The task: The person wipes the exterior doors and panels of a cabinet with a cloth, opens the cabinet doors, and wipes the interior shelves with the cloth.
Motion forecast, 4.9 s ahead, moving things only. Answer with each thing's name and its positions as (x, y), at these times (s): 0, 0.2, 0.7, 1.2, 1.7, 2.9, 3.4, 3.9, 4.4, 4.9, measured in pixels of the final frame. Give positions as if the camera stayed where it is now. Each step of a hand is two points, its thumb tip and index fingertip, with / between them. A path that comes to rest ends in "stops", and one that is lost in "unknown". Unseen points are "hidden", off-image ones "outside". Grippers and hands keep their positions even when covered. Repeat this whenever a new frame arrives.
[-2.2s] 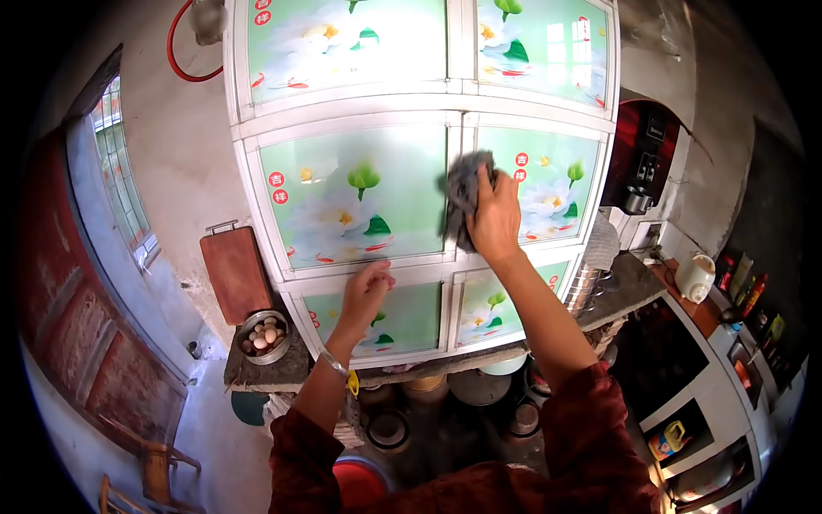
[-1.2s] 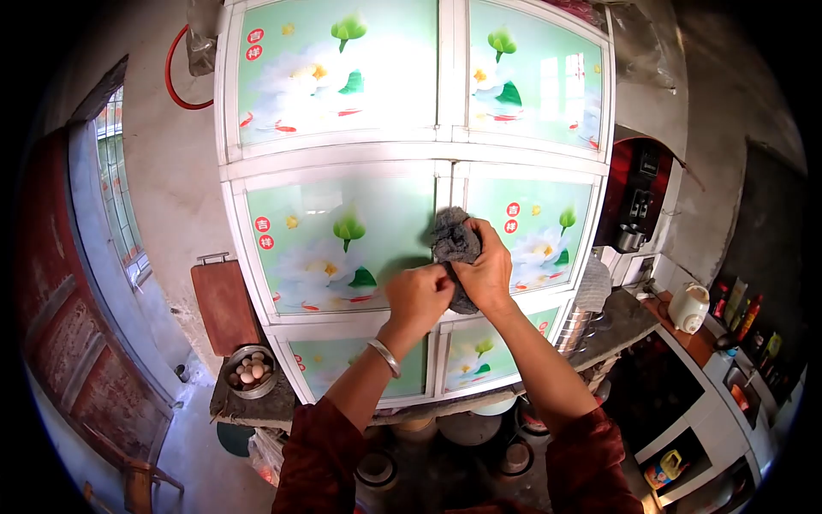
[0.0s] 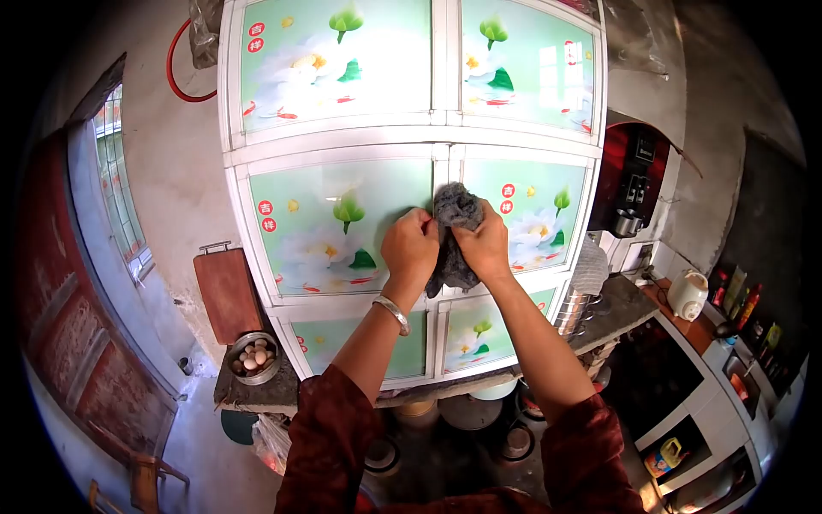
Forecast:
grey cleaning cloth: (453, 229) (449, 227) (472, 165) (434, 169) (431, 167) (433, 288) (438, 238) (471, 308) (430, 298) (343, 310)
left hand: (433, 221)/(428, 224) (429, 221)/(425, 220) (431, 217)/(426, 220) (429, 217)/(425, 219) (430, 217)/(426, 219) (399, 245)/(406, 241) (355, 352)/(362, 350) (362, 395)/(369, 392) (317, 447)/(322, 444) (310, 449)/(315, 446)
right hand: (453, 224)/(466, 205) (452, 223)/(464, 202) (475, 170)/(487, 142) (450, 182)/(443, 152) (453, 184)/(448, 147) (440, 300)/(439, 278) (453, 251)/(457, 213) (479, 312)/(482, 286) (422, 318)/(448, 285) (347, 324)/(334, 302)

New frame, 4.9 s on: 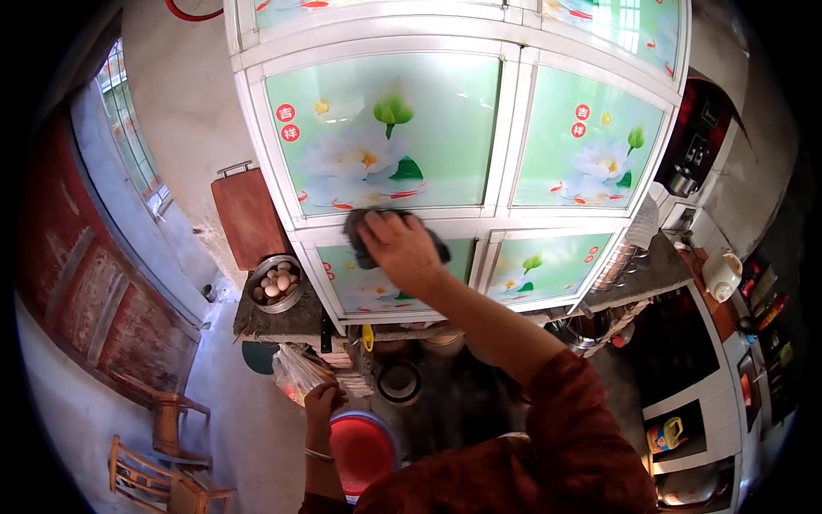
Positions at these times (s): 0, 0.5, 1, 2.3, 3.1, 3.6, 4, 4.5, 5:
grey cleaning cloth: (379, 234) (403, 226) (510, 228) (613, 227) (623, 224) (615, 239) (590, 238) (497, 250) (502, 258)
left hand: (332, 388)/(337, 384) (331, 397)/(336, 393) (348, 388)/(354, 385) (335, 423)/(340, 420) (346, 415)/(349, 411) (349, 421)/(352, 417) (352, 425)/(356, 423) (359, 424)/(364, 422) (338, 433)/(342, 430)
right hand: (384, 251)/(369, 225) (405, 243)/(391, 216) (513, 241)/(499, 221) (612, 229)/(638, 217) (621, 244)/(635, 215) (615, 249)/(637, 229) (583, 246)/(618, 225) (500, 268)/(510, 233) (514, 274)/(508, 245)

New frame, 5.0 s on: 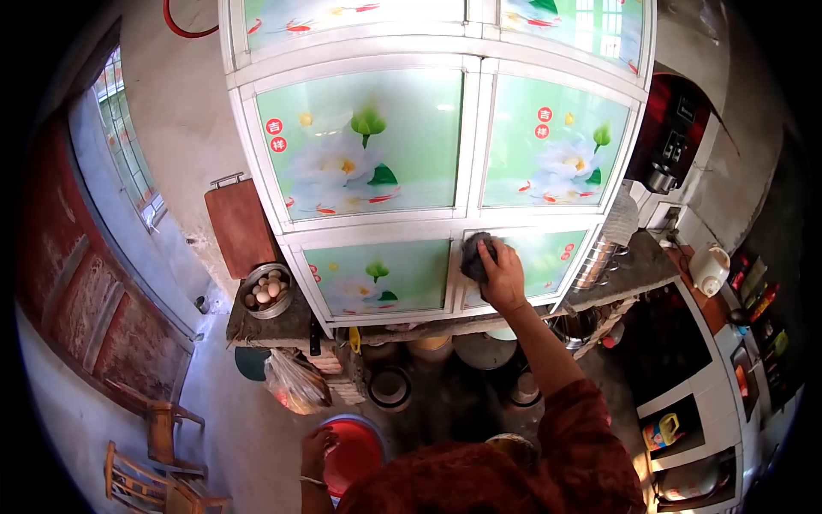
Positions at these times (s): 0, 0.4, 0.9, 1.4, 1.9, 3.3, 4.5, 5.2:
grey cleaning cloth: (477, 256) (464, 251) (483, 244) (581, 252) (467, 256) (451, 266) (442, 342) (438, 327)
left hand: (327, 431)/(331, 429) (336, 432)/(340, 429) (335, 433)/(338, 432) (344, 429)/(348, 429) (342, 438)/(346, 437) (340, 440)/(345, 439) (319, 465)/(323, 465) (310, 474)/(315, 473)
right hand: (488, 271)/(481, 243) (478, 268)/(474, 236) (497, 257)/(502, 226) (579, 252)/(587, 231) (470, 272)/(472, 242) (460, 281)/(457, 252) (449, 357)/(450, 332) (433, 338)/(448, 315)

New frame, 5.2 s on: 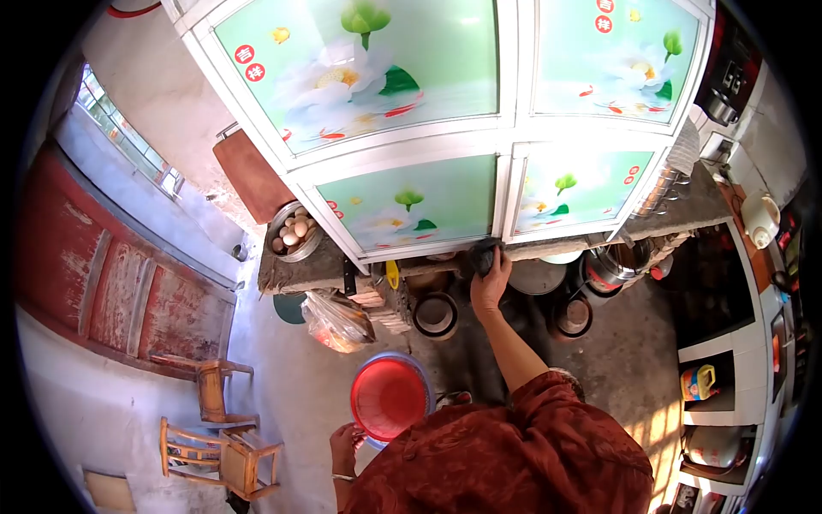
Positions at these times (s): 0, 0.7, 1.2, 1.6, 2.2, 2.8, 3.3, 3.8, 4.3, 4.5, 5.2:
grey cleaning cloth: (484, 257) (469, 251) (459, 254) (485, 251) (360, 278) (492, 236) (486, 243) (489, 245) (485, 252) (484, 245) (480, 255)
left hand: (351, 426)/(356, 424) (355, 426)/(359, 426) (352, 420)/(357, 418) (351, 419)/(355, 416) (346, 425)/(351, 424) (354, 405)/(358, 404) (358, 413)/(362, 412) (361, 409)/(365, 409) stops
right hand: (479, 270)/(495, 243) (460, 265)/(484, 241) (458, 268)/(475, 243) (478, 259)/(498, 241) (349, 286)/(362, 258) (486, 258)/(504, 225) (488, 261)/(501, 230) (487, 258)/(502, 228) (487, 271)/(501, 236) (484, 265)/(498, 229) (480, 269)/(498, 236)

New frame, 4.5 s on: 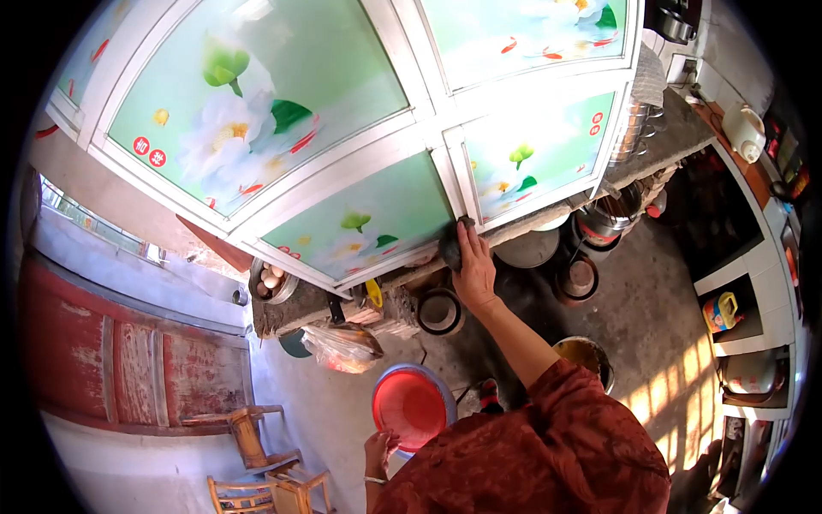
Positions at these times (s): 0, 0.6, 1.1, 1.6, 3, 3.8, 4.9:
grey cleaning cloth: (452, 244) (452, 254) (449, 249) (462, 259) (467, 257) (450, 222) (454, 215)
right hand: (459, 264)/(462, 223) (457, 268)/(465, 229) (448, 264)/(464, 225) (464, 272)/(475, 234) (475, 269)/(481, 232) (463, 239)/(464, 201) (447, 238)/(465, 194)

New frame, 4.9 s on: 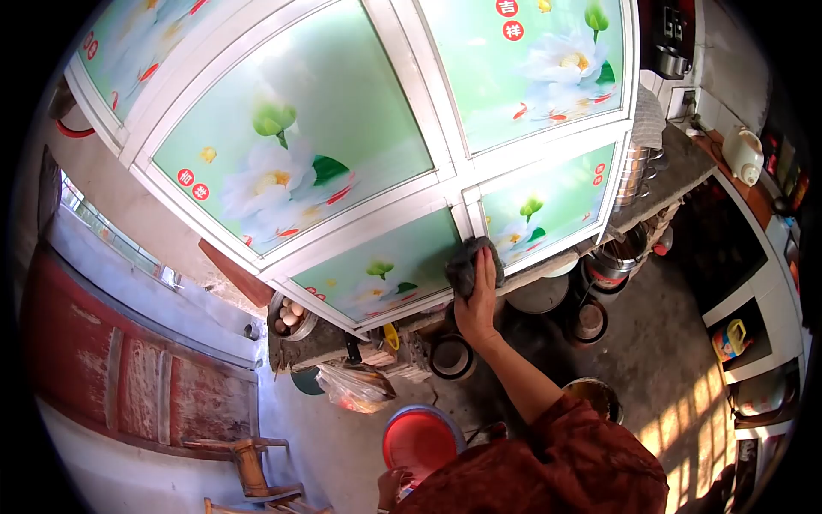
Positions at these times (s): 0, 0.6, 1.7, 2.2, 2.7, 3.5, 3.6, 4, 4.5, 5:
grey cleaning cloth: (470, 265) (482, 289) (507, 227) (489, 235) (589, 249) (582, 330) (538, 300) (469, 242) (491, 241) (515, 326)
left hand: (404, 472)/(406, 470) (398, 468)/(400, 467) (411, 461)/(416, 458) (429, 456)/(436, 458) (458, 311)/(447, 291) (460, 257)/(456, 235) (459, 265)/(458, 238) (435, 310)/(437, 287) (415, 361)/(420, 351) (436, 331)/(434, 311)
right hand: (463, 286)/(481, 246) (476, 313)/(485, 280) (508, 238)/(517, 219) (489, 255)/(486, 227) (616, 244)/(613, 230) (577, 342)/(575, 326) (538, 313)/(539, 291) (485, 248)/(478, 220) (492, 257)/(498, 218) (514, 334)/(515, 324)

